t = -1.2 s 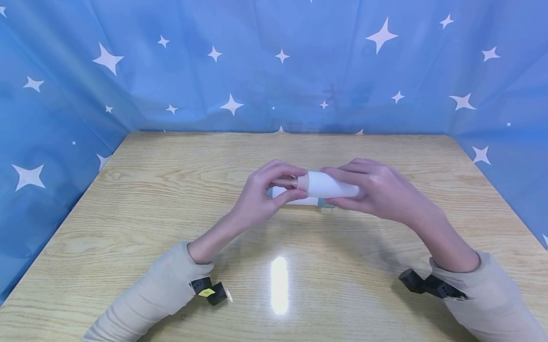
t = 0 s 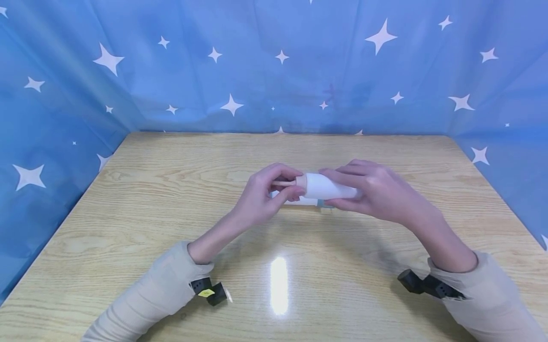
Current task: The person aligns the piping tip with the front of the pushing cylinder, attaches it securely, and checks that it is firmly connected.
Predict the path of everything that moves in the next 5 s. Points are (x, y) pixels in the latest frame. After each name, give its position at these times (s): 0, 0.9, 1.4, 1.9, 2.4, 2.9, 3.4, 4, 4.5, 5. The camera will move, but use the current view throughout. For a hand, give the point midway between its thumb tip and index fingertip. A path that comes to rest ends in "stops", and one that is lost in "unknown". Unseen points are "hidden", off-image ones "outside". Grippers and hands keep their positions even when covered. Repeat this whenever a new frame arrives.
beige piping tip: (295, 183) (293, 184) (293, 186) (293, 185) (292, 182) (285, 176) (278, 172) (273, 167) stops
white piping cylinder with beige plunger: (333, 187) (331, 189) (331, 190) (331, 190) (333, 187) (329, 180) (320, 175) (315, 172) stops
left hand: (309, 186) (310, 188) (310, 189) (311, 190) (308, 186) (301, 180) (293, 174) (287, 168) stops
right hand: (334, 189) (331, 191) (331, 193) (333, 193) (332, 190) (339, 183) (347, 178) (343, 176) (340, 176) (342, 171)

